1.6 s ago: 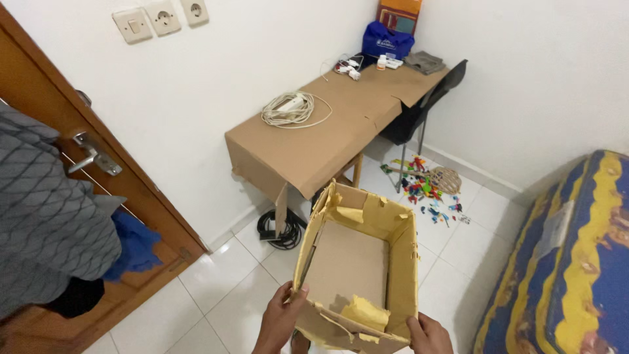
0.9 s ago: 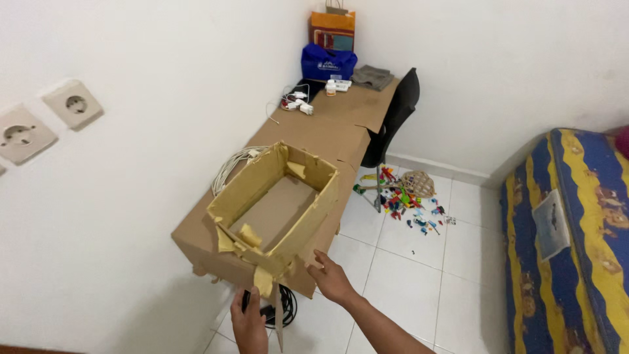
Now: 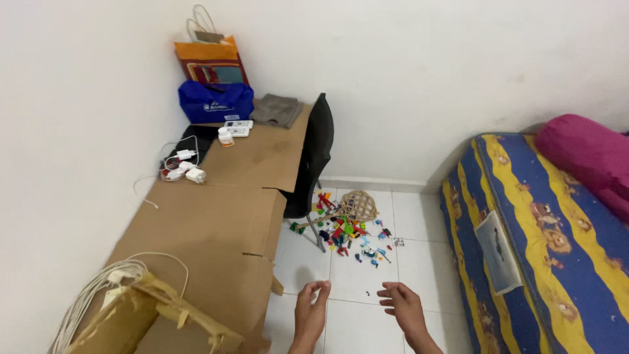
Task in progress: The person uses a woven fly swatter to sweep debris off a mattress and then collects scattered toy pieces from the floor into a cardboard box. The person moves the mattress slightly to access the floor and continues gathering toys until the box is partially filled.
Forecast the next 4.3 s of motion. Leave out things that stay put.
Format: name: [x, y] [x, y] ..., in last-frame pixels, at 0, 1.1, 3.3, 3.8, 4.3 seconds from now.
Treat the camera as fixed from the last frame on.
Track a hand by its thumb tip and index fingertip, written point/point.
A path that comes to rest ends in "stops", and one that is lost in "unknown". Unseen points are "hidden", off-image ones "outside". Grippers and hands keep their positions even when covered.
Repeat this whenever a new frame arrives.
woven rattan swatter: [355, 206] [355, 206] [533, 113] [552, 226] outside
left hand: [325, 291]/[324, 293] [336, 150]/[329, 144] unknown
right hand: [393, 296]/[384, 295] [379, 212]/[374, 214] [483, 174]/[479, 177] [493, 291]/[503, 294] outside

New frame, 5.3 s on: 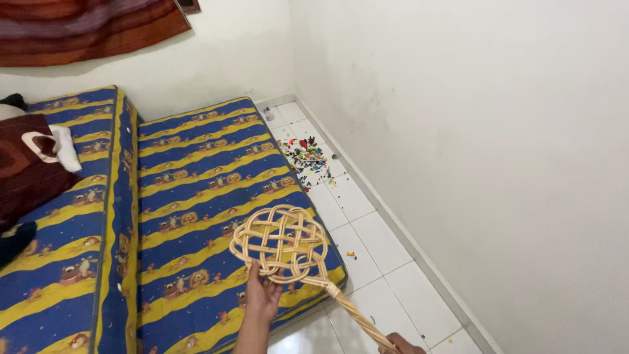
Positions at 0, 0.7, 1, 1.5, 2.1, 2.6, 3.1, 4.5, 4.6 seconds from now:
woven rattan swatter: [290, 254] [356, 120] [341, 85] [276, 83] [243, 69] [214, 102] [209, 114] [174, 72] [207, 72]
left hand: [252, 262]/[266, 262] [278, 226]/[286, 223] [285, 212]/[290, 213] [275, 134]/[272, 141] [253, 140]/[245, 150] [242, 161]/[233, 167] [208, 170]/[193, 173] [196, 177]/[186, 178] [196, 178]/[185, 178]

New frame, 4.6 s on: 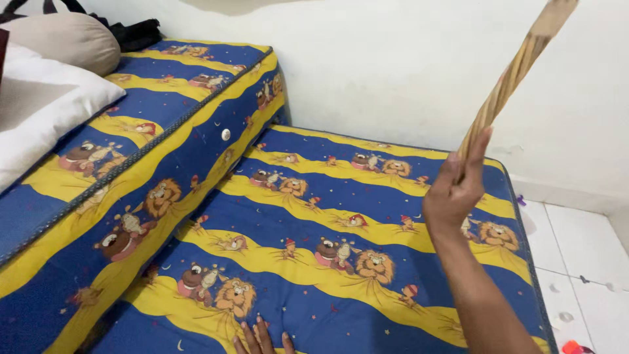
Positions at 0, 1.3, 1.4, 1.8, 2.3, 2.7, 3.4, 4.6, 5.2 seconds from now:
woven rattan swatter: [511, 74] [411, 95] [306, 133] [296, 251] [275, 200] [210, 314] [274, 302] [287, 325] outside
left hand: [281, 330]/[258, 316] [280, 336]/[253, 322] [279, 337]/[252, 323] [284, 342]/[257, 322] outside outside outside outside outside
right hand: [431, 174]/[449, 151] [382, 250]/[393, 225] [353, 278]/[353, 252] outside/[355, 326] outside/[382, 344] outside outside outside outside

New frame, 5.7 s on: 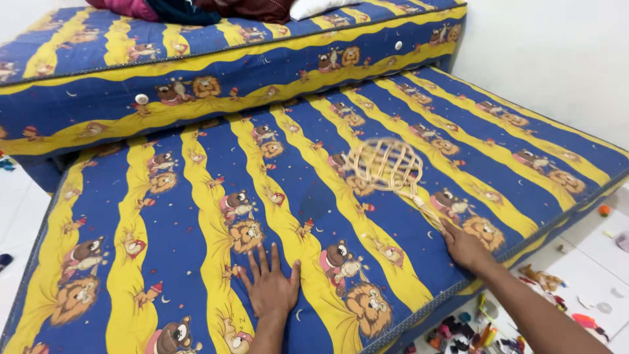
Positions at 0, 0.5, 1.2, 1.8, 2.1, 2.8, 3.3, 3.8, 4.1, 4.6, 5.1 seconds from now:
woven rattan swatter: [393, 173] [392, 78] [253, 180] [165, 173] [160, 180] outside [177, 273] [356, 189] [399, 235] [448, 183] [505, 160]
left hand: [297, 262]/[271, 243] [234, 274]/[213, 255] [136, 314]/[98, 308] [110, 311]/[87, 306] [114, 315]/[87, 309] outside outside [205, 317]/[171, 301] [271, 282]/[244, 258] [333, 251]/[303, 228] [345, 250]/[324, 221]
right hand: [443, 230]/[441, 216] [424, 214]/[418, 207] [312, 196]/[314, 198] [218, 199]/[220, 182] [213, 214]/[211, 197] [206, 280]/[194, 260] [323, 251]/[322, 238] [487, 245]/[490, 238] [520, 289]/[526, 285] [518, 254]/[528, 264] [510, 219]/[524, 207]

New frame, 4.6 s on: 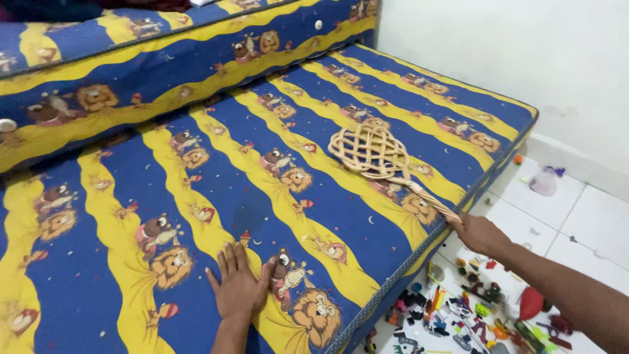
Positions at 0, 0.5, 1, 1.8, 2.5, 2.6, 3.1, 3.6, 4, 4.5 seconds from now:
woven rattan swatter: [379, 161] [427, 129] [403, 123] [192, 102] [175, 202] [174, 204] [176, 197] [135, 231] outside outside
left hand: [273, 259]/[237, 241] [286, 253]/[261, 228] [285, 252]/[262, 225] [128, 339]/[92, 326] outside/[47, 351] outside/[47, 350] [103, 349]/[63, 335] outside/[38, 345] outside outside
right hand: [449, 219]/[459, 225] [439, 186]/[450, 171] [418, 182]/[420, 160] [268, 212]/[263, 184] [248, 250]/[238, 228] [247, 251]/[237, 228] [231, 238]/[243, 227] [214, 260]/[208, 234] [113, 288]/[98, 261] [25, 321]/[15, 283]

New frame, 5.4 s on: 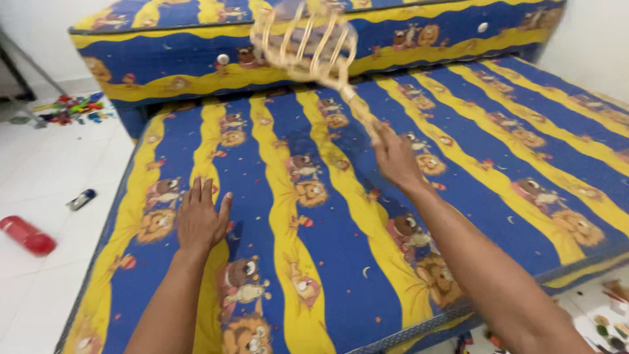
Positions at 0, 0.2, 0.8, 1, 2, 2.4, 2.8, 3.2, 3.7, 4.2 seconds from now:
woven rattan swatter: [316, 57] [484, 25] [505, 129] [503, 116] outside outside outside outside outside hidden
left hand: [230, 198]/[209, 180] [280, 189]/[262, 170] [367, 204]/[350, 181] [366, 207]/[350, 183] [346, 207]/[326, 183] [383, 201]/[356, 184] [586, 257]/[564, 224] [593, 274]/[577, 234] [400, 317]/[371, 262] [371, 324]/[348, 287]
right hand: [379, 148]/[380, 130] [453, 144]/[466, 123] [510, 194]/[513, 178] [500, 171]/[502, 155] outside [622, 275]/outside outside [624, 331]/outside [514, 266]/[523, 233] [510, 264]/[512, 236]

